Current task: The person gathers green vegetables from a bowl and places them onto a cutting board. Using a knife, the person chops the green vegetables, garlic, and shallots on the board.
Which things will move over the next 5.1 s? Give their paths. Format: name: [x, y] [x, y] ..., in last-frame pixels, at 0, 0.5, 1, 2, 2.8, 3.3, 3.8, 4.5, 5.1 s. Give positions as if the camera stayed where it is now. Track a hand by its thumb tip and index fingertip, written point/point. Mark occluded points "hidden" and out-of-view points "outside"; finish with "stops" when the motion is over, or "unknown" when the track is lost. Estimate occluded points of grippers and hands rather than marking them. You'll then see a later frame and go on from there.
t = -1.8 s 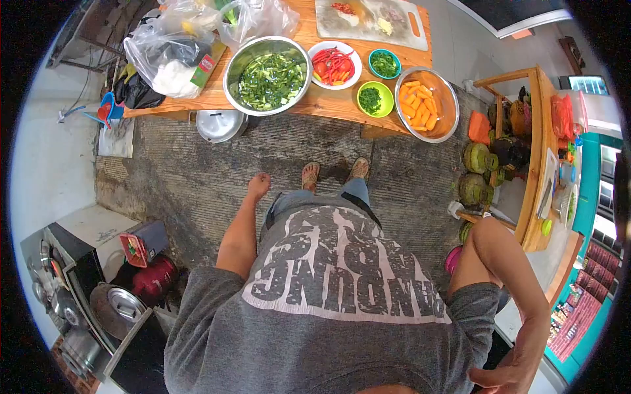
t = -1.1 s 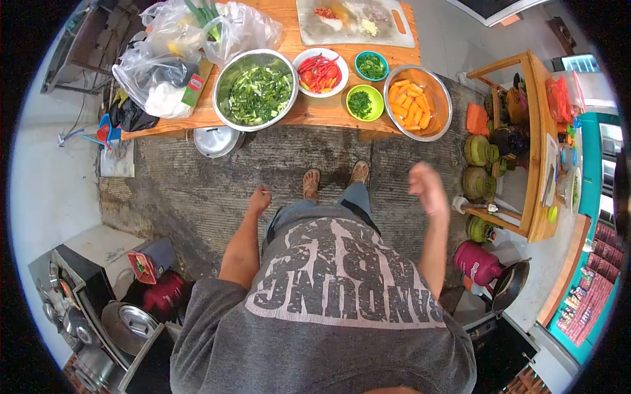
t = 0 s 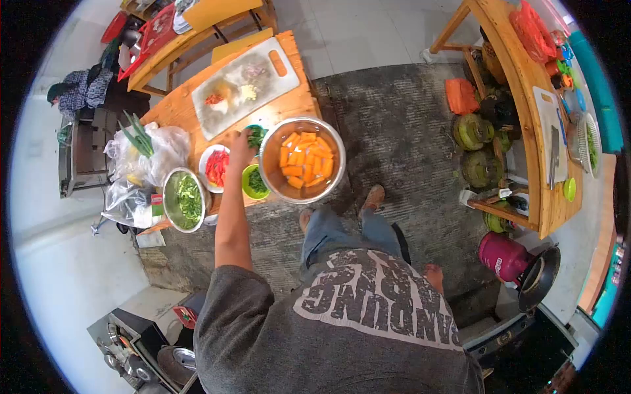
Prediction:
steel cleaver: [553, 150] [553, 150] [553, 150] [553, 150] [539, 106] [550, 142] [542, 120] hidden hidden
left hand: [254, 148]/[249, 131] [249, 147]/[248, 133] [235, 136]/[235, 137] [264, 144]/[252, 146] [226, 137]/[206, 140] [277, 85]/[259, 84] [300, 91]/[285, 93] [283, 161]/[273, 173] [334, 48]/[339, 53]
right hand: [434, 262]/[430, 264] [461, 187]/[460, 186] [496, 165]/[495, 167] [525, 113]/[527, 116] [509, 103]/[515, 106] [541, 134]/[547, 143] [538, 122]/[543, 124] outside outside

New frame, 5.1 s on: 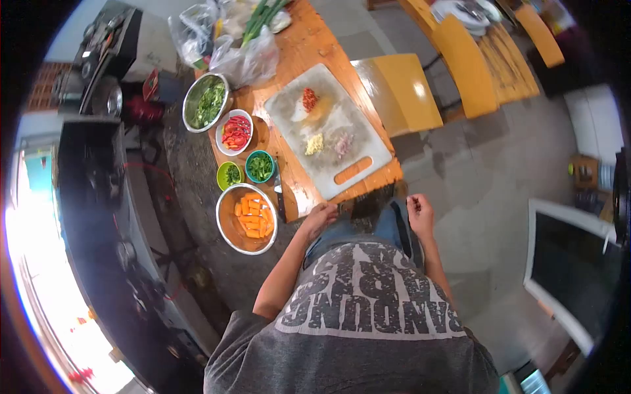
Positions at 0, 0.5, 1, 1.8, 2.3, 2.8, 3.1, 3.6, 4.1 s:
stained grey-white cutting board: [326, 130] [321, 141] [337, 127] [323, 149] stops
left hand: [332, 207]/[333, 209] [322, 200]/[320, 198] [330, 214]/[323, 207] [264, 187]/[248, 179] [260, 175]/[246, 162] [252, 180]/[244, 171] [252, 176]/[241, 168] [259, 176]/[247, 167] [252, 183]/[240, 173]
right hand: [409, 201]/[410, 202] [380, 138]/[379, 134] [392, 182]/[392, 173] [364, 90]/[361, 87] [375, 82]/[373, 82] [369, 79]/[366, 79] [368, 85]/[367, 85] [367, 88]/[365, 87] [368, 92]/[366, 90]

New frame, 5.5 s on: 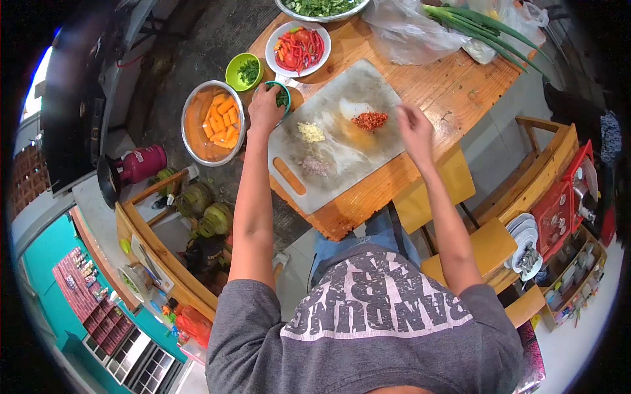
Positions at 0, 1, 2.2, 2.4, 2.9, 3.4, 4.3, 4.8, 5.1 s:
handful of chopped green vegetables: hidden hidden [361, 150] [375, 146] [368, 141] [366, 142] [363, 144] [357, 145] [348, 146]
left hand: [280, 106]/[279, 88] [273, 97]/[271, 89] [350, 159]/[350, 146] [365, 157]/[367, 145] [370, 151]/[368, 136] [378, 159]/[366, 136] [369, 165]/[344, 148] [356, 168]/[344, 157] [367, 166]/[354, 158]
right hand: [398, 111]/[397, 103] [322, 78]/[320, 74] [317, 87]/[307, 72] [316, 94]/[316, 81] [308, 94]/[310, 84] [302, 98]/[303, 94] [387, 143]/[385, 137] [374, 146]/[369, 139] [346, 139]/[342, 133]

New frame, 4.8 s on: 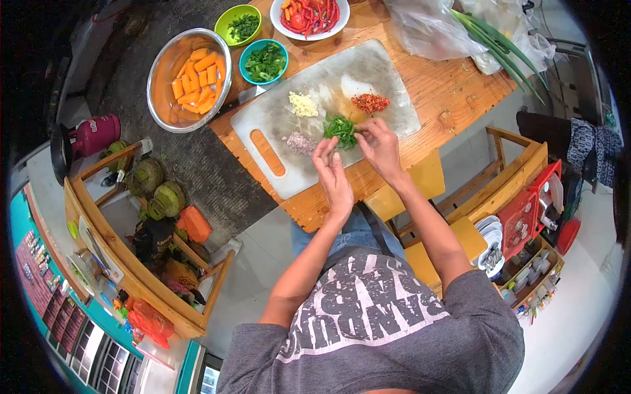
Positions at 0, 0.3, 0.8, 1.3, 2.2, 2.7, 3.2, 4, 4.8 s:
handful of chopped green vegetables: [341, 131] [330, 131] [331, 139] [341, 144] stops
left hand: [339, 154]/[326, 140] [349, 154]/[336, 143] [337, 159]/[330, 148] [334, 155]/[323, 144] [329, 171]/[323, 153] [327, 174]/[322, 164] [289, 180]/[293, 174] [313, 161]/[316, 143] [102, 229]/[109, 219]
right hand: [360, 135]/[356, 126] [331, 122]/[328, 115] [330, 134]/[328, 128] [358, 172]/[359, 166] [358, 160]/[354, 154] [378, 124]/[374, 116] [349, 128]/[342, 124] [352, 146]/[351, 145] [278, 175]/[286, 177]

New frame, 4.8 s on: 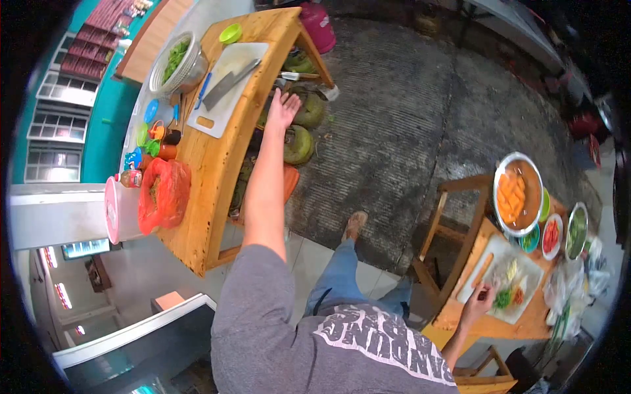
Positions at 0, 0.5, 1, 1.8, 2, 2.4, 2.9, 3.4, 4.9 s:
stained grey-white cutting board: [502, 279] [502, 279] [502, 279] [502, 279] [502, 279] [502, 279] [502, 279] [502, 279] [484, 263]
steel cleaver: [227, 86] [227, 86] [232, 100] [380, 184] [400, 192] [426, 196] [436, 224] [520, 314] [528, 292]
left hand: [277, 88]/[288, 94] [260, 68]/[284, 64] [260, 77]/[273, 79] [333, 242]/[334, 255] [360, 249]/[365, 262] [390, 254]/[383, 261] [396, 273]/[384, 278] [434, 295]/[435, 282] [438, 282]/[437, 261]
right hand: [481, 282]/[478, 285] [445, 273]/[446, 281] [434, 287]/[436, 294] [362, 211]/[346, 206] [375, 221]/[369, 219] [402, 228]/[415, 218] [429, 241]/[419, 232] [505, 317]/[508, 315] [518, 297]/[521, 292]

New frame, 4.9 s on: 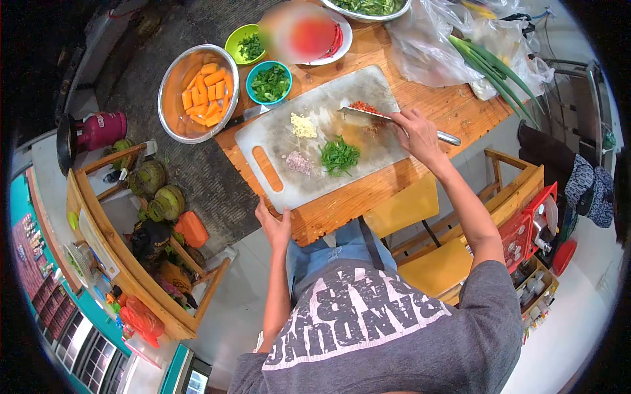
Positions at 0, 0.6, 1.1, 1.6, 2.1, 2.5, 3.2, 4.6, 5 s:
handful of chopped green vegetables: [339, 155] [348, 154] [353, 149] [347, 150] [340, 150] [343, 149] [352, 153] stops
steel cleaver: [380, 118] [395, 149] [396, 148] [391, 124] [389, 135] [386, 115] [390, 121] [399, 135] [411, 132]
left hand: [285, 208]/[260, 197] [348, 159]/[343, 147] [351, 157]/[349, 156] [346, 162]/[342, 161] [343, 162]/[344, 156] [345, 163]/[346, 158] [367, 151]/[380, 118] [363, 132]/[377, 111] [356, 113]/[362, 102]
right hand: [396, 126]/[392, 118] [417, 158]/[415, 150] [418, 160]/[417, 151] [411, 127]/[405, 121] [414, 135]/[406, 128] [409, 122]/[407, 112] [402, 124]/[397, 123] [417, 153]/[404, 139] [436, 149]/[428, 139]

